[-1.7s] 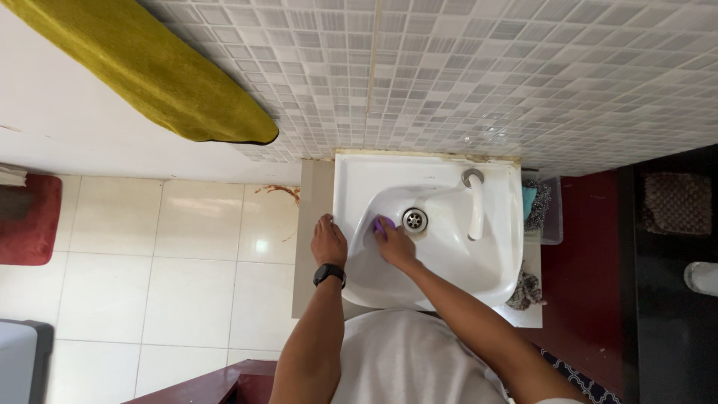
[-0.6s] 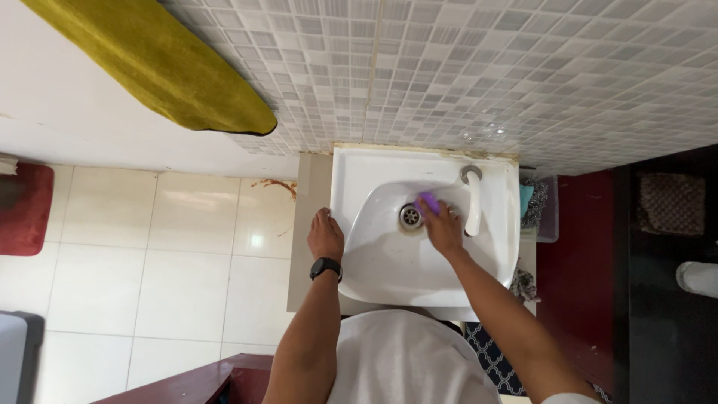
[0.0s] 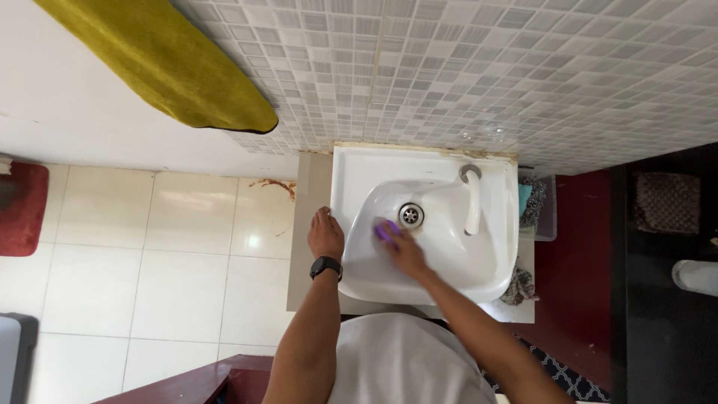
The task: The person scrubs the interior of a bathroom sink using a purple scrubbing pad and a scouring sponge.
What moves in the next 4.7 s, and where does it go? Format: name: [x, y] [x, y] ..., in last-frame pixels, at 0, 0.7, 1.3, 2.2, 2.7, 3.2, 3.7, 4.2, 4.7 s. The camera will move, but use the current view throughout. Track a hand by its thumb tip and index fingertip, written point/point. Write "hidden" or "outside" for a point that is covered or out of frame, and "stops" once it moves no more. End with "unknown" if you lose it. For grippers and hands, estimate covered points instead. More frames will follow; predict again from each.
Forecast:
purple scrub brush: [386, 231] [379, 220] [407, 222] [380, 211] [431, 213] [426, 225] [374, 224] [443, 216] [420, 228]
right hand: [385, 240]/[383, 222] [371, 231]/[379, 212] [391, 230]/[400, 209] [372, 221]/[381, 200] [424, 226]/[426, 205] [423, 238]/[421, 220] [367, 235]/[375, 215] [438, 229]/[437, 211] [416, 235]/[414, 219]

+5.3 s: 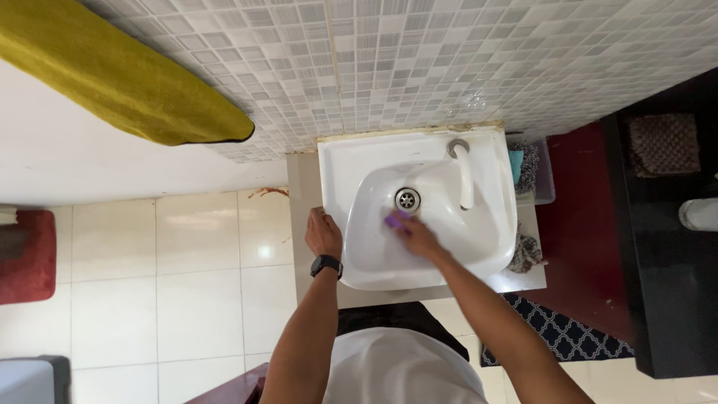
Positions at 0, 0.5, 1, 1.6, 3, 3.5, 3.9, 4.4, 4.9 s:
purple scrub brush: [397, 220] [381, 223] [431, 200] [441, 197] [407, 213] [374, 219] [433, 197] [380, 212] [400, 196]
right hand: [395, 229]/[392, 210] [383, 237]/[378, 218] [425, 214]/[423, 193] [433, 212]/[430, 193] [404, 220]/[402, 202] [374, 234]/[372, 211] [427, 208]/[425, 190] [378, 229]/[376, 203] [389, 209]/[392, 185]

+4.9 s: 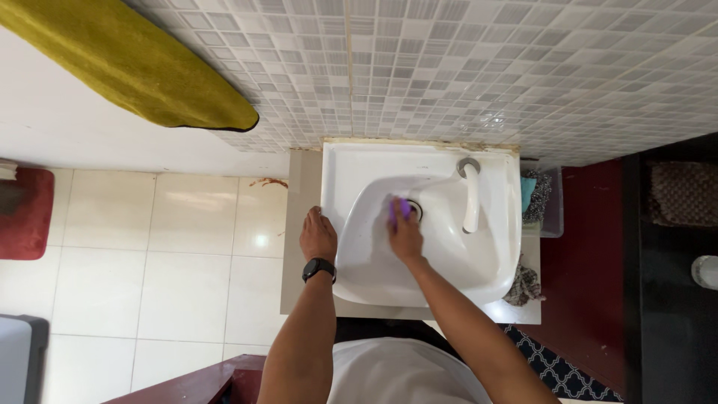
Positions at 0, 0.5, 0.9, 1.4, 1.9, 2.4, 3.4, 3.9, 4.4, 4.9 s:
purple scrub brush: [401, 210] [413, 204] [390, 209] [381, 217] [433, 207] [390, 231] [436, 206] [383, 215] [380, 218] [431, 213]
right hand: [387, 222]/[394, 198] [400, 214]/[411, 191] [386, 227]/[385, 202] [373, 231]/[378, 206] [424, 222]/[426, 196] [383, 240]/[383, 222] [425, 216]/[437, 200] [383, 226]/[386, 207] [377, 233]/[381, 213] [423, 225]/[430, 208]

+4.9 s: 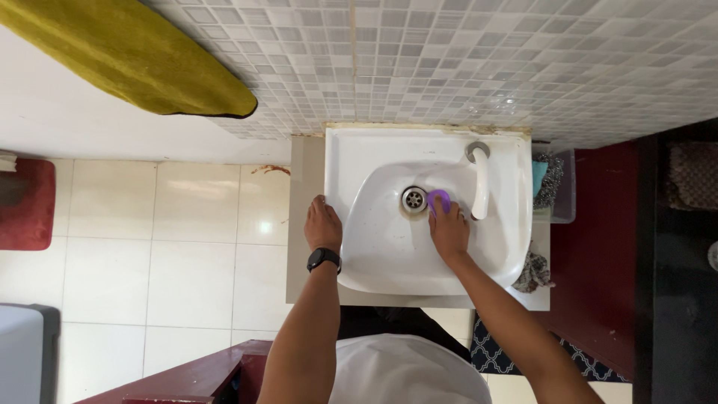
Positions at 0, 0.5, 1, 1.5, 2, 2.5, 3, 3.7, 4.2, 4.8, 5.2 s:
purple scrub brush: [439, 202] [401, 222] [397, 200] [433, 202] [421, 213] [383, 219] [417, 219] [408, 200] [442, 192] [444, 189] [386, 203]
right hand: [430, 215]/[438, 197] [399, 230]/[401, 212] [390, 217]/[397, 193] [433, 219]/[431, 196] [423, 228]/[421, 205] [387, 235]/[383, 210] [420, 237]/[413, 214] [406, 216]/[405, 192] [437, 211]/[439, 186] [435, 205]/[444, 184] [382, 215]/[391, 191]

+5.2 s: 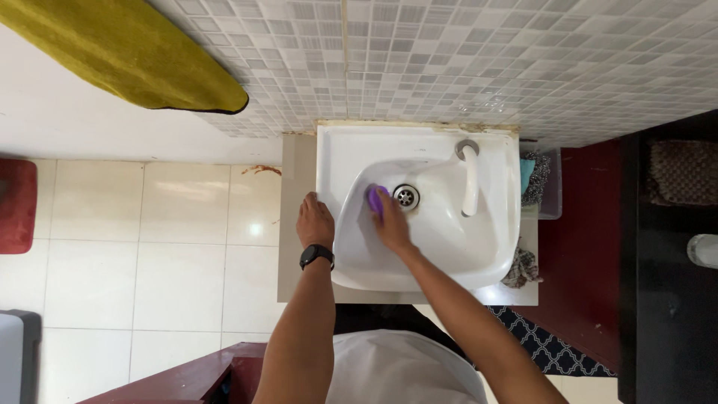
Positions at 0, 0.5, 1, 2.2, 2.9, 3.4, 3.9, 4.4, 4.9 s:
purple scrub brush: [378, 200] [383, 199] [414, 194] [404, 196] [379, 205] [387, 211] [383, 226] [370, 217] [396, 201]
right hand: [375, 212]/[383, 188] [377, 196]/[396, 179] [408, 192]/[427, 181] [395, 196]/[412, 181] [373, 213]/[383, 192] [374, 210]/[393, 184] [391, 221]/[384, 206] [373, 229]/[378, 202] [390, 211]/[405, 192]

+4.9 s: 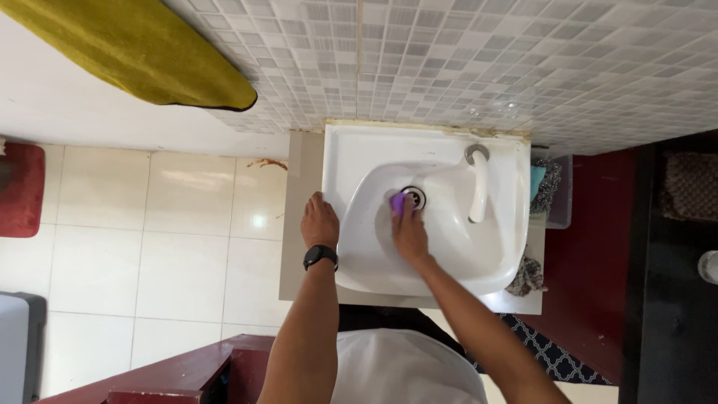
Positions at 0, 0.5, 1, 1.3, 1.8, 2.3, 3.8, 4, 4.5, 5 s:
purple scrub brush: [401, 204] [384, 205] [379, 201] [367, 243] [369, 222] [397, 214] [392, 224] [451, 211] [405, 224] [380, 223]
left hand: [325, 203]/[320, 195] [324, 203]/[320, 195] [324, 202]/[320, 195] [325, 202]/[320, 194] [324, 203]/[320, 195] [324, 205]/[319, 197] [320, 199]/[318, 190] [321, 197]/[322, 200] [316, 194]/[317, 198] [313, 190]/[311, 187]
right hand: [395, 215]/[410, 196] [384, 202]/[395, 186] [377, 198]/[390, 185] [371, 233]/[376, 220] [370, 219]/[383, 197] [386, 227]/[397, 200] [391, 244]/[388, 219] [440, 226]/[445, 201] [406, 242]/[402, 218] [381, 237]/[380, 211]

